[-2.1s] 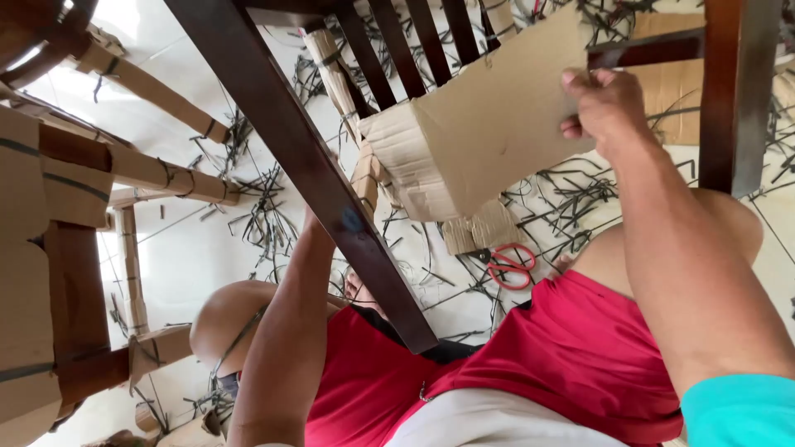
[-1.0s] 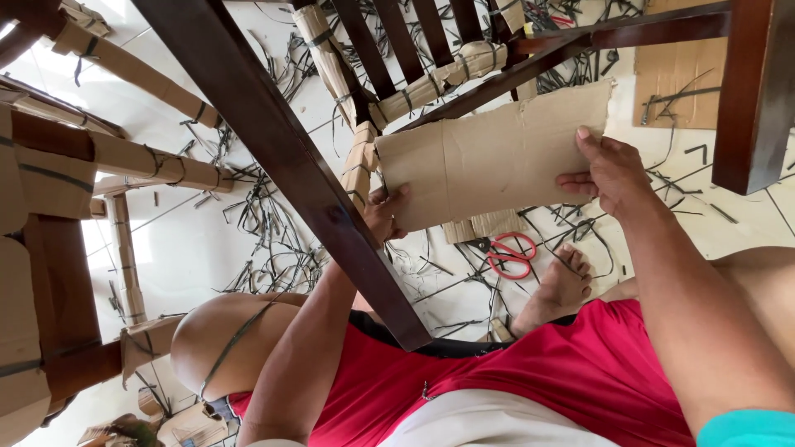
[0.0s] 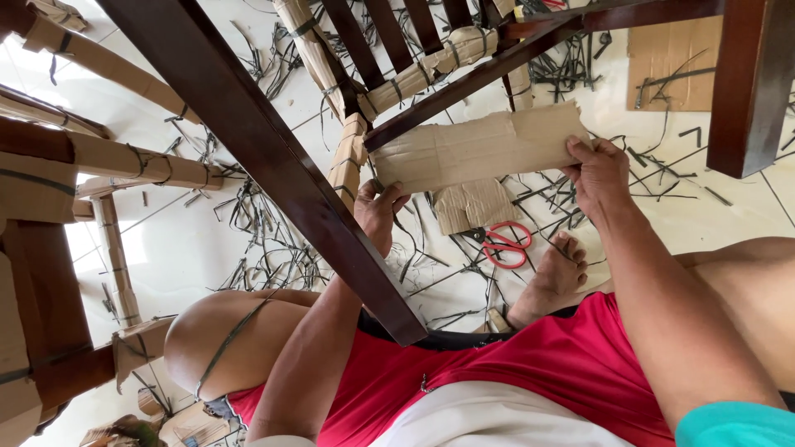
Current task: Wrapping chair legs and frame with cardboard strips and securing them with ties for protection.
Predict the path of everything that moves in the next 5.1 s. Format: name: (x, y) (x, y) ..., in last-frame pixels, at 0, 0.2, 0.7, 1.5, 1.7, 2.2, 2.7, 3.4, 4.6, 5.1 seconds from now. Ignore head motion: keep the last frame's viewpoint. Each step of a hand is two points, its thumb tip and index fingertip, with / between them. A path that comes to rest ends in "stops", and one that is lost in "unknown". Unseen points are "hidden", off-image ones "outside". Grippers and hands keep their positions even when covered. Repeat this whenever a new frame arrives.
brown cardboard sheet, trimmed to a strip: (479, 149) (487, 144) (504, 143) (509, 154) (512, 152) (403, 183) (458, 159) (433, 168) (462, 211) (424, 203)
left hand: (398, 183)/(393, 187) (431, 191)/(423, 181) (456, 230)/(453, 227) (460, 219)/(454, 223) (451, 214)/(447, 220) (370, 189)/(364, 177) (396, 171)/(439, 181) (412, 170)/(418, 201) (461, 228)/(446, 246) (425, 205)/(423, 207)
right hand: (572, 135)/(582, 143) (573, 135)/(563, 145) (545, 134)/(519, 148) (510, 148)/(521, 153) (512, 150)/(522, 150) (440, 233)/(428, 200) (470, 162)/(469, 162) (446, 187)/(445, 180) (476, 173)/(477, 192) (475, 200)/(477, 201)

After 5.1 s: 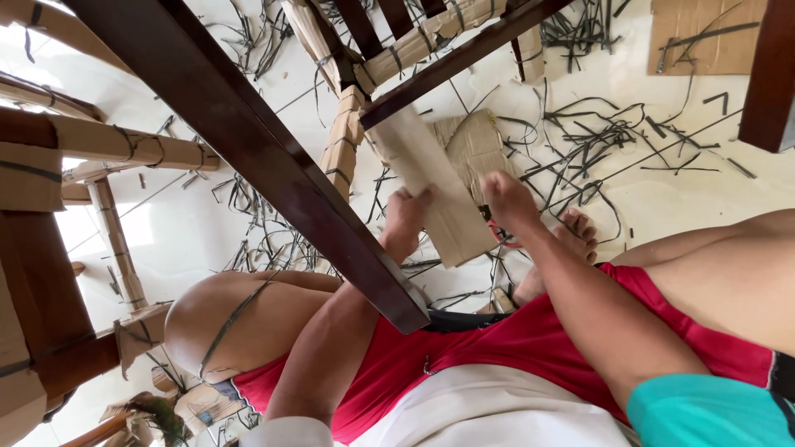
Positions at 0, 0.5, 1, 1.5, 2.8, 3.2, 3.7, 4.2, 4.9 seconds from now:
brown cardboard sheet, trimmed to a strip: (431, 186) (430, 186) (431, 188) (430, 187) (449, 178) (454, 178) (438, 169) (441, 165) (466, 145)
red-handled scissors: (499, 231) (494, 236) (489, 241) (505, 195) (574, 223) (572, 219) (530, 231) (548, 273) (558, 251)
creased cardboard scrap: (476, 149) (476, 149) (476, 149) (495, 104) (515, 109) stops
left hand: (432, 188)/(430, 191) (422, 183)/(419, 178) (415, 182)/(381, 170) (415, 175)/(388, 166) (439, 177)/(438, 177) (449, 181)/(445, 177) (426, 163)/(429, 165) (425, 159)/(423, 163) (422, 152)/(453, 151)
right hand: (483, 182)/(486, 183) (500, 222)/(491, 202) (502, 237)/(496, 214) (503, 204)/(504, 180) (543, 223)/(552, 210) (532, 214)/(572, 194) (535, 194)/(504, 225) (530, 275)/(515, 270) (548, 238)/(522, 243)

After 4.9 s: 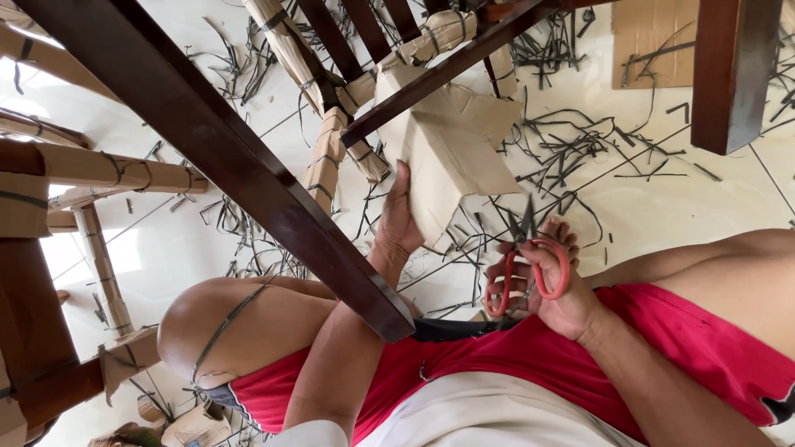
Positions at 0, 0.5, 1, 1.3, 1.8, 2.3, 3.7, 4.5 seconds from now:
brown cardboard sheet, trimmed to a strip: (445, 155) (454, 160) (437, 157) (433, 152) (441, 159) (441, 160) (454, 165) (467, 165)
red-handled scissors: (527, 253) (504, 273) (581, 242) (610, 234) (531, 285) (534, 300) (524, 276) (521, 266)
left hand: (402, 163)/(433, 162) (422, 170)/(448, 168) (404, 167)/(419, 177) (413, 172)/(415, 198) (416, 171)/(421, 173) (412, 174)/(416, 175) (462, 192)/(450, 176) (466, 194)/(456, 181)
right hand: (525, 243)/(502, 249) (506, 261)/(468, 264) (585, 225)/(571, 231) (609, 218)/(600, 212) (517, 283)/(506, 286) (518, 300)/(522, 312) (503, 267)/(519, 267) (504, 264)/(520, 258)

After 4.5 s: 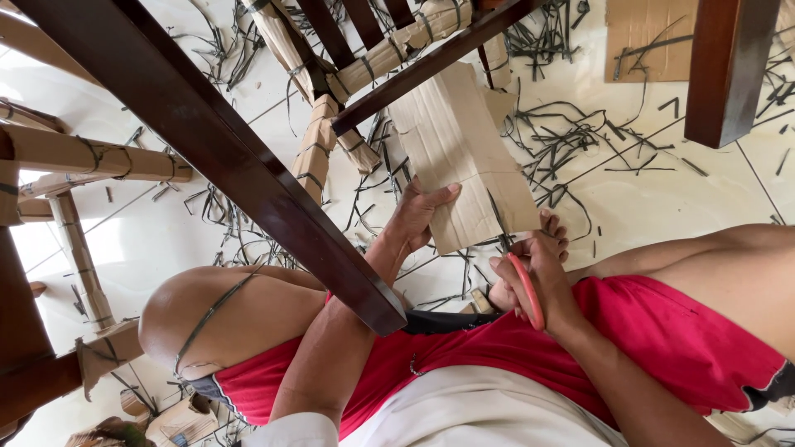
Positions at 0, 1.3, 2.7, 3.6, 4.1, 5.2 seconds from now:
brown cardboard sheet, trimmed to a strip: (460, 159) (456, 143) (471, 144) (467, 130) (478, 134) (463, 143)
red-handled scissors: (513, 261) (510, 253) (510, 247) (503, 242) stops
right hand: (496, 259)/(512, 253) (491, 243)/(502, 272) (492, 227)/(503, 250) (481, 246)/(501, 269) (481, 250)/(490, 249) (480, 247)/(487, 263)

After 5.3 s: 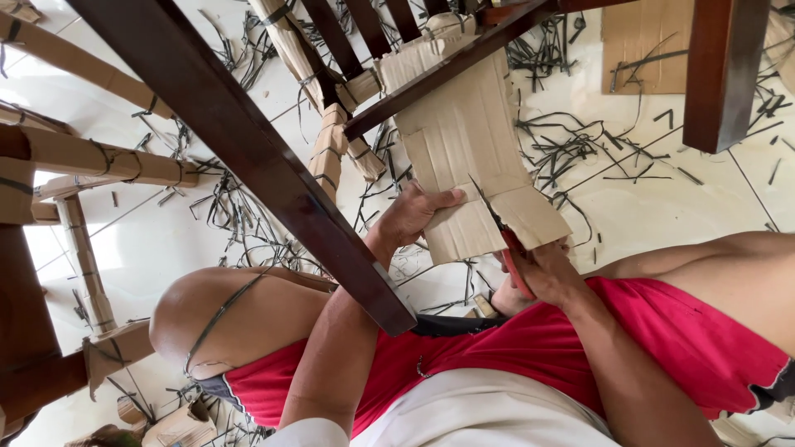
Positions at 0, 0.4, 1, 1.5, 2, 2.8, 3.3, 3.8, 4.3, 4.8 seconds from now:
brown cardboard sheet, trimmed to a strip: (470, 147) (478, 155) (487, 163) (490, 167) (491, 179) (502, 197) (501, 209) (496, 213) (471, 232) (478, 249)
red-handled scissors: (504, 238) (510, 242) (511, 244) (509, 233) (506, 222) (504, 204) (487, 174) (487, 181) (495, 212) (493, 208)
left hand: (458, 198)/(456, 190) (467, 204)/(466, 195) (474, 216)/(474, 202) (473, 221)/(474, 206) (461, 186)/(458, 175) (470, 207)/(470, 194) (464, 181)/(460, 179) (459, 198)/(456, 200) (450, 168)/(442, 173) (450, 181)/(442, 180)
right hand: (494, 253)/(498, 269) (502, 251)/(495, 252) (499, 258)/(502, 265) (505, 249)/(500, 251) (505, 250)/(502, 243) (543, 288)/(540, 285) (539, 286)/(537, 286) (536, 280)/(534, 282) stops

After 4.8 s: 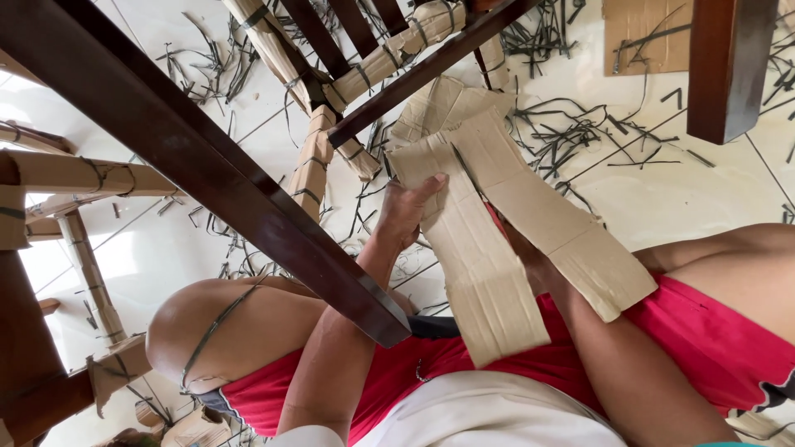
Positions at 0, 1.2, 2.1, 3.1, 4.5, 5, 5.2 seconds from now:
brown cardboard sheet, trimmed to a strip: (472, 248) (452, 227) (414, 226) (447, 69) (446, 77) (417, 85) (416, 83)
cardboard strip with red and yellow print: (553, 216) (546, 191) (564, 165) stops
red-handled scissors: (487, 205) (514, 173) (562, 173) stops
left hand: (440, 180)/(432, 179) (405, 173)/(396, 181) (392, 174)/(390, 176) (174, 255)/(170, 246) (476, 84)/(462, 63) (438, 70)/(394, 83) (410, 68)/(371, 85)
right hand: (530, 272)/(529, 278) (503, 183)/(511, 189) (448, 202)/(438, 198) (464, 99)/(465, 104) (477, 91)/(476, 111) (476, 16)/(486, 30) (472, 4)/(488, 27)

